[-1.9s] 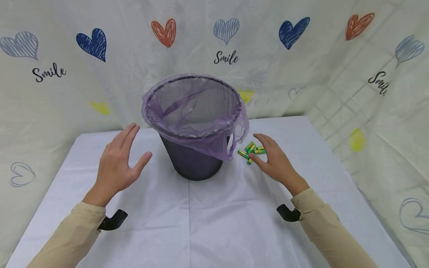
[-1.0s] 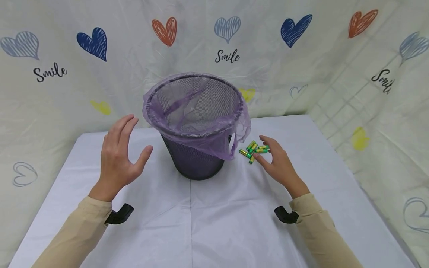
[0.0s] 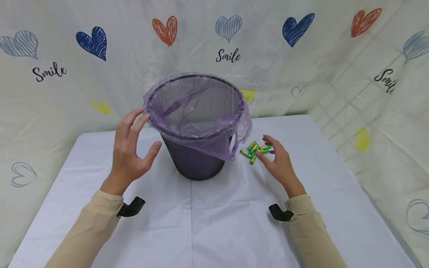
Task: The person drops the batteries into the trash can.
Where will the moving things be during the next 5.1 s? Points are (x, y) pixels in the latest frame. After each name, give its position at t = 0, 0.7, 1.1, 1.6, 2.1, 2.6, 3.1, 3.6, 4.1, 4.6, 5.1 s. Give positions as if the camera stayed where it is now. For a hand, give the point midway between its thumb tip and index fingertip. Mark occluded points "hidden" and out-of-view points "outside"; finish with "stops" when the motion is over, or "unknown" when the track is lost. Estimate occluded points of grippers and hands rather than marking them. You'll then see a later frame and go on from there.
left hand: (158, 128) (166, 131) (168, 131) (170, 131) (171, 131) stops
right hand: (266, 145) (264, 147) (263, 150) (262, 153) (261, 154) (261, 156) (261, 158) (260, 158) (260, 158) stops

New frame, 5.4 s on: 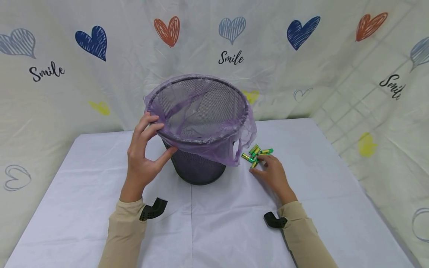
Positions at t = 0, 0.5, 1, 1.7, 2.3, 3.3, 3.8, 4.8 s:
green and yellow battery: (254, 164) (255, 161) (257, 155) (261, 150) (267, 146) (264, 137) (263, 133) (255, 123)
right hand: (260, 164) (261, 161) (263, 156) (267, 151) (273, 147) (272, 139) (270, 134) (263, 125)

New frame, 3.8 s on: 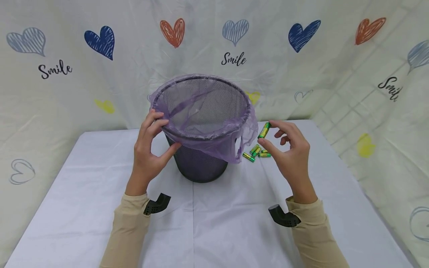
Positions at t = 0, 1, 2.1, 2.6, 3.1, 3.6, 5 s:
green and yellow battery: (264, 130) (257, 121) (249, 111) (245, 108) (242, 108) hidden hidden
right hand: (271, 132) (265, 123) (256, 112) (251, 109) (248, 109) (249, 110) (258, 113)

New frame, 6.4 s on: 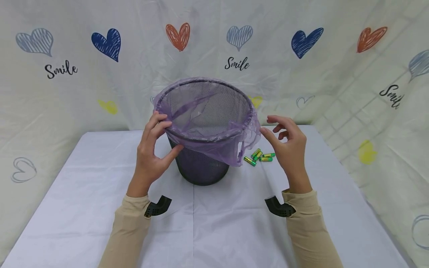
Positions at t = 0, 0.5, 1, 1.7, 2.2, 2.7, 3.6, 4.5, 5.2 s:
right hand: (271, 123) (275, 127) (278, 130) (283, 135) (283, 136) (281, 138) (280, 141) (278, 147) (277, 152)

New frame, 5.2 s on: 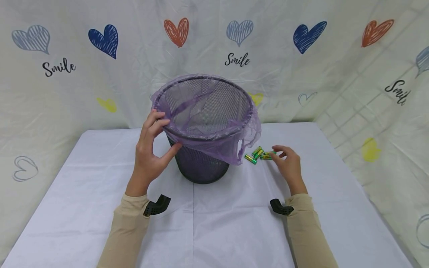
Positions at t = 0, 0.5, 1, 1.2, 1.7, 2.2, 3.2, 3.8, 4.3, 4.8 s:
green and yellow battery: (267, 158) (267, 158) (267, 158) (267, 158) (266, 158) (265, 159) (266, 154) (267, 151) stops
right hand: (278, 150) (277, 153) (277, 156) (277, 157) (275, 159) (274, 160) (275, 156) (275, 153) stops

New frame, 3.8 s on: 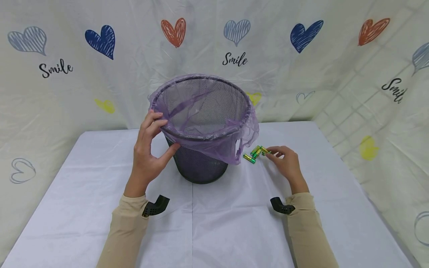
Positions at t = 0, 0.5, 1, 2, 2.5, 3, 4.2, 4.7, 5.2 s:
green and yellow battery: (265, 150) (265, 148) (264, 147) (265, 145) (265, 143) (266, 142) (267, 138) stops
right hand: (273, 152) (273, 150) (273, 149) (275, 147) (275, 145) (276, 143) (277, 140) stops

